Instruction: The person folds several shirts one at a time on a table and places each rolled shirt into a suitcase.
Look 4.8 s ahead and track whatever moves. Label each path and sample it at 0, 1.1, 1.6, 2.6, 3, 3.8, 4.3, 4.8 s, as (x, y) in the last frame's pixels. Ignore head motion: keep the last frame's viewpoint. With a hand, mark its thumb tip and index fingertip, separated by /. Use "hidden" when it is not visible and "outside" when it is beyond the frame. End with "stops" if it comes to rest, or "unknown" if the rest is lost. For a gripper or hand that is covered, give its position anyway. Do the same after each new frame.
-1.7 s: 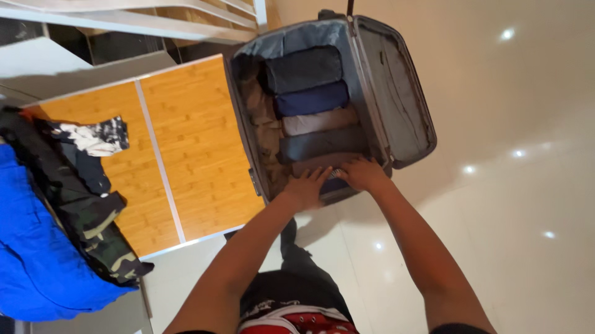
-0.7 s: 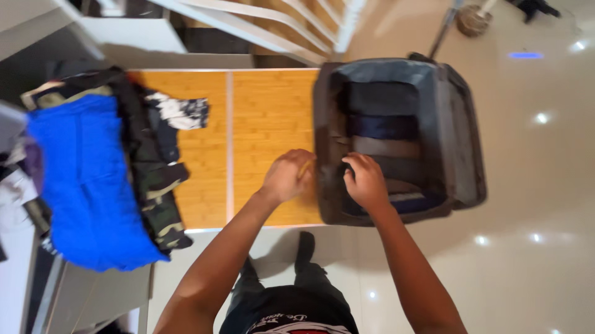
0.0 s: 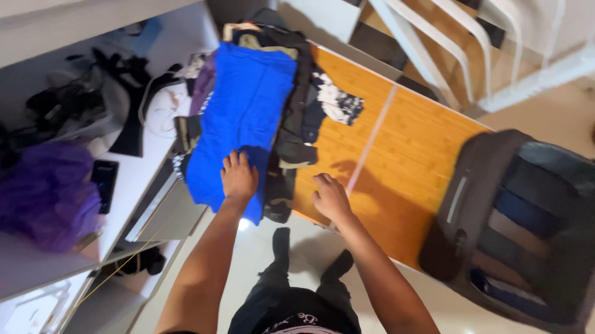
bright blue t-shirt: (242, 125) (248, 126) (315, 162) (363, 171) (366, 164) (359, 168) (375, 171) (373, 163)
left hand: (255, 170)/(244, 153) (264, 166)/(260, 156) (328, 195)/(332, 182) (305, 196)/(303, 202) (300, 208)/(295, 192) (381, 261)/(387, 254) (386, 278)/(394, 270) (384, 271)/(391, 253)
right hand: (317, 192)/(315, 178) (259, 146)/(259, 139) (381, 131)/(377, 127) (350, 132)/(358, 116) (398, 200)/(404, 185) (431, 170)/(438, 169) (452, 165)/(470, 159) (414, 148)/(415, 135)

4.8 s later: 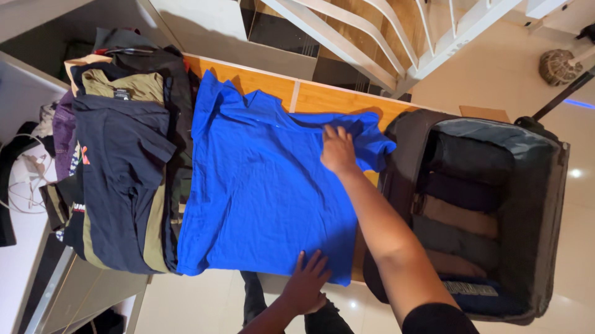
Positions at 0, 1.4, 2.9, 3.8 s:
bright blue t-shirt: (274, 186) (274, 175) (256, 176) (254, 173)
left hand: (324, 299)/(328, 274) (338, 294)/(348, 270) (260, 268)/(254, 266) (284, 280)/(285, 254)
right hand: (326, 148)/(324, 133) (356, 147)/(361, 135) (317, 121)/(334, 100) (309, 141)/(323, 135)

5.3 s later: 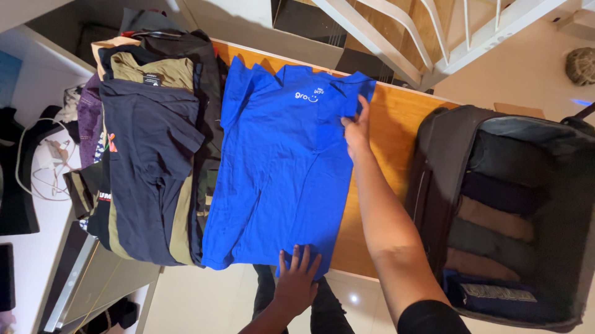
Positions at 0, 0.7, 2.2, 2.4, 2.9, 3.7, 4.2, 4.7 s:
bright blue t-shirt: (282, 169) (280, 170) (333, 158) (330, 169) (328, 174) (329, 181) stops
left hand: (317, 286)/(318, 255) (327, 283)/(327, 251) (251, 233)/(240, 216) (245, 245)/(241, 221) (271, 266)/(268, 252) (293, 278)/(293, 264) (296, 279)/(296, 265) (301, 278)/(293, 273)
right hand: (345, 122)/(360, 102) (325, 132)/(334, 110) (257, 129)/(252, 105) (275, 105)/(283, 93) (323, 89)/(329, 86) (380, 118)/(380, 115) (372, 118)/(377, 113) (336, 171)/(338, 160)

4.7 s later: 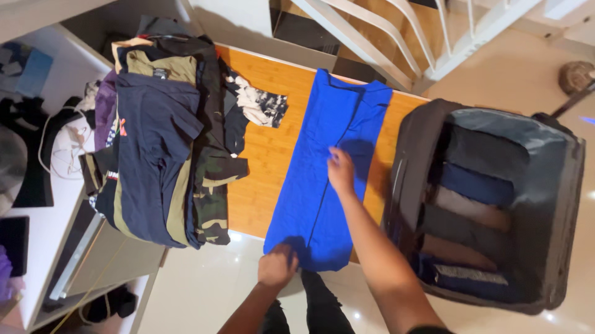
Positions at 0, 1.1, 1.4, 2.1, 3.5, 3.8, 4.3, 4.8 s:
bright blue t-shirt: (325, 172) (332, 166) (331, 167) (331, 159) (333, 156) (334, 156) (336, 154) (336, 150)
left hand: (295, 256)/(289, 252) (280, 240)/(273, 243) (276, 243)/(275, 236) (279, 230)/(273, 232) (301, 234)/(302, 226) (306, 234)/(307, 220) (303, 225)/(309, 219) (303, 219)/(310, 209)
right hand: (331, 161)/(333, 151) (338, 253)/(343, 250) (347, 255)/(354, 251) (346, 254)/(346, 254) (333, 255)/(336, 242) (330, 242)/(328, 237) (325, 241)/(325, 225) (326, 227)/(329, 210)

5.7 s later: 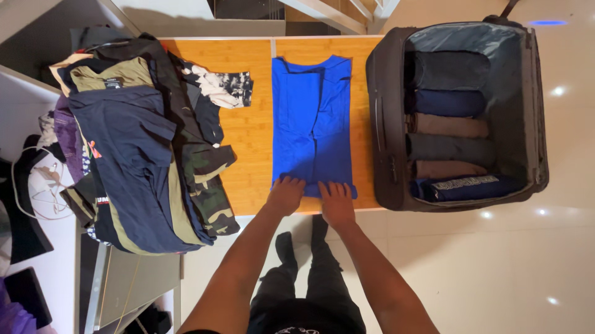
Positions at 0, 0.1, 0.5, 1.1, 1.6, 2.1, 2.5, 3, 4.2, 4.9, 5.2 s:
bright blue t-shirt: (312, 128) (313, 130) (311, 140) (312, 142) (309, 139) (311, 135) (311, 127) (308, 123) (305, 107) (298, 137) (305, 145)
left hand: (300, 195)/(301, 187) (302, 196)/(301, 185) (298, 204)/(304, 190) (303, 200)/(307, 184) (304, 197)/(306, 175) (309, 180)/(304, 162) (308, 169)/(308, 155) (304, 154)/(305, 140) (300, 119)/(294, 101) (282, 149)/(283, 129) (288, 155)/(292, 138)
right hand: (324, 200)/(320, 182) (325, 200)/(320, 184) (322, 205)/(320, 191) (321, 201)/(321, 186) (318, 194)/(318, 179) (321, 183)/(318, 168) (323, 170)/(321, 154) (319, 153)/(317, 145) (317, 113)/(314, 102) (314, 136)/(314, 124) (323, 147)/(329, 136)

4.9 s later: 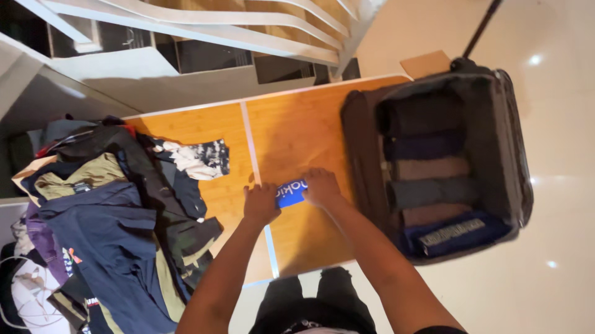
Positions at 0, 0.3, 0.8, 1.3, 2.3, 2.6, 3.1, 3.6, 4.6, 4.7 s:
bright blue t-shirt: (290, 193) (299, 210) (394, 211) (345, 223) (345, 217) (357, 223) (376, 238) hidden hidden hidden
navy t-shirt with pink logo: (112, 255) (112, 255) (112, 255) (112, 255) (112, 255) (112, 255) (112, 255) (112, 255) (101, 277) (104, 286)
rolled navy shirt with pale lettering: (453, 235) (453, 235) (453, 235) (453, 235) (453, 235) (437, 253) (459, 261) (454, 252) stops
left hand: (275, 209)/(274, 188) (282, 227)/(285, 206) (374, 198)/(391, 188) (353, 197)/(355, 186) (350, 212)/(352, 187) (350, 228)/(360, 191) (377, 217)/(371, 200) (280, 246)/(269, 216) (102, 259)/(112, 259) (119, 261)/(130, 261)
right hand: (306, 190)/(305, 176) (318, 212)/(322, 198) (402, 242)/(413, 222) (349, 233)/(353, 226) (386, 253)/(387, 242) (413, 244)/(419, 231) (413, 239)/(420, 230) (348, 241)/(349, 219) (248, 250)/(247, 239) (245, 243)/(241, 230)

